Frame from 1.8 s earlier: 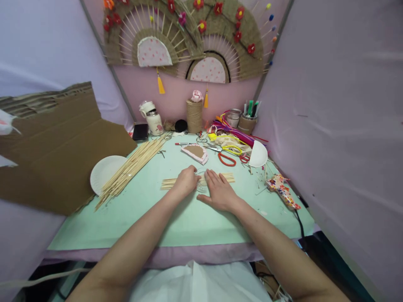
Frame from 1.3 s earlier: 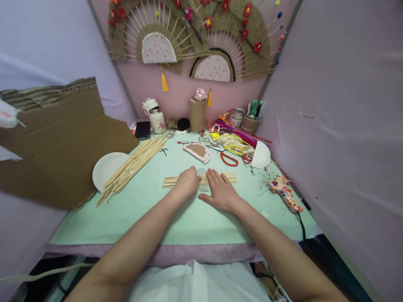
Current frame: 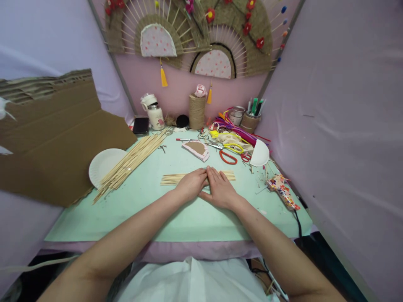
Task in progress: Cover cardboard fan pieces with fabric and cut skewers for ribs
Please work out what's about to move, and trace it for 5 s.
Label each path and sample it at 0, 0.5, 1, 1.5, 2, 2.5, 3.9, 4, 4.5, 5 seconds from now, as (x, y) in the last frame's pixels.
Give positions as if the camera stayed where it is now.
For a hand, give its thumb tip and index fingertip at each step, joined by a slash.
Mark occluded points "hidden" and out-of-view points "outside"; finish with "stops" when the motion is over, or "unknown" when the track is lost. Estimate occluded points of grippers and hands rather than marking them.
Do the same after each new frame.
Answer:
right hand: (198, 193)/(207, 167) (199, 193)/(206, 168) (206, 191)/(213, 168) (205, 193)/(211, 170) (205, 193)/(212, 170) (205, 194)/(211, 170) (275, 100)/(273, 98) (269, 105)/(267, 103) (256, 110)/(254, 110) (247, 109)/(251, 112)

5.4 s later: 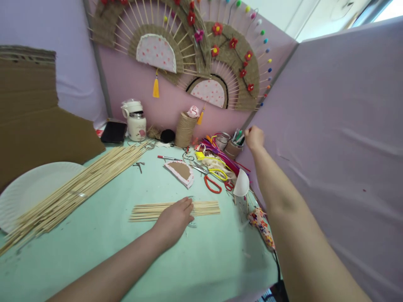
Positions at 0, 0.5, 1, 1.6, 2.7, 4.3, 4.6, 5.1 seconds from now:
white marker pen: (242, 137) (238, 214) (223, 219) (233, 196) hidden hidden (240, 198) (216, 208)
right hand: (248, 131)/(247, 132) (252, 205)/(249, 207) (245, 224)/(238, 225) (234, 200)/(231, 192) unknown

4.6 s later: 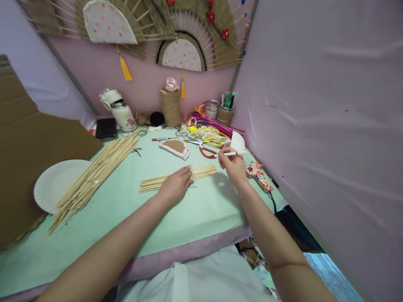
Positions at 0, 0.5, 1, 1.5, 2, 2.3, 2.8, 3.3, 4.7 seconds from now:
clear plastic protractor: (190, 176) (190, 176) (190, 176) (190, 176) (190, 176) (190, 176) (190, 177) (155, 160) (154, 158)
white marker pen: (226, 154) (208, 169) (207, 168) (207, 168) (208, 176) (211, 183) (216, 173) (211, 159) (229, 135)
left hand: (192, 179)/(193, 174) (192, 180)/(193, 174) (192, 180)/(193, 174) (192, 179)/(193, 174) (192, 179)/(193, 175) (192, 179)/(193, 175) (191, 178)/(193, 172) (157, 155)/(160, 150) unknown
right hand: (219, 153)/(219, 155) (202, 169)/(199, 169) (201, 167)/(199, 169) (200, 168)/(198, 170) (201, 174)/(198, 176) (203, 181)/(200, 184) (208, 169)/(204, 166) (202, 154)/(199, 154) (223, 129)/(221, 133)

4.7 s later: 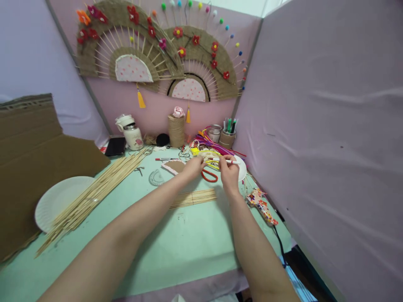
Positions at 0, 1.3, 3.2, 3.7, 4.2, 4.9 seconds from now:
white marker pen: (229, 161) (201, 175) (233, 127) hidden hidden hidden
green-handled cutters: (230, 126) (230, 126) (230, 126) (228, 126) (226, 106) (172, 168)
right hand: (222, 156)/(221, 159) (196, 169)/(198, 178) (230, 124)/(232, 121) (229, 127)/(230, 127) (230, 107)/(230, 109) (179, 180)/(187, 159)

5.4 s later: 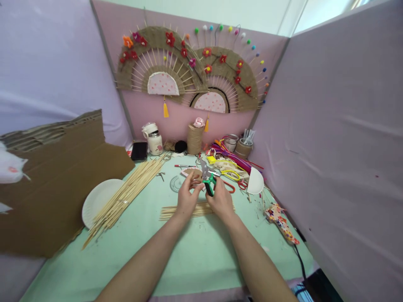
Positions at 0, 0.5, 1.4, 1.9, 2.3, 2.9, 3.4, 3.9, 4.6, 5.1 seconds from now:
green-handled cutters: (208, 179) (213, 175) (238, 175) (235, 177) (232, 179) (200, 197) (201, 197) (200, 198) (200, 198) (199, 205)
bamboo skewer: hidden hidden (203, 202) (204, 202) (189, 177) (175, 173) (177, 180) (175, 183) (173, 183) (159, 193)
left hand: (203, 184)/(196, 171) (208, 189)/(203, 174) (201, 198)/(202, 200) (201, 198)/(203, 199) (190, 183)/(193, 183) (174, 172)/(179, 173) (186, 179)/(191, 178) (186, 181)/(192, 182) (186, 182)/(193, 180) (188, 188)/(191, 190)
right hand: (208, 190)/(212, 178) (208, 189)/(217, 174) (227, 178)/(229, 174) unknown

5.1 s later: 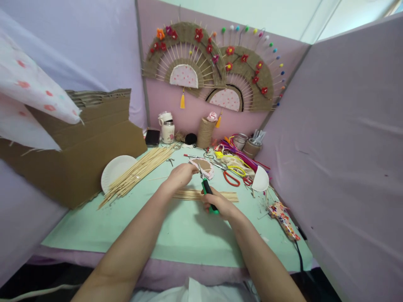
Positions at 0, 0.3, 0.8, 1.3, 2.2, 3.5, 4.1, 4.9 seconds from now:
green-handled cutters: (207, 187) (211, 191) (244, 167) (242, 167) (244, 170) (216, 180) stops
bamboo skewer: (171, 170) (167, 179) (182, 187) (185, 186) (185, 186) hidden hidden hidden
bamboo skewer: hidden hidden hidden (211, 191) (204, 181) (195, 165) stops
left hand: (197, 172)/(200, 175) (194, 178)/(195, 182) (204, 184)/(204, 188) (207, 189)/(207, 192) (203, 180)/(205, 182) (199, 166)/(207, 161) (200, 167)/(207, 164) (201, 168)/(208, 165)
right hand: (203, 198)/(203, 195) (207, 201)/(210, 200) (243, 167)/(239, 164) (241, 173)/(237, 165) (243, 176)/(238, 164) (214, 193)/(210, 183) stops

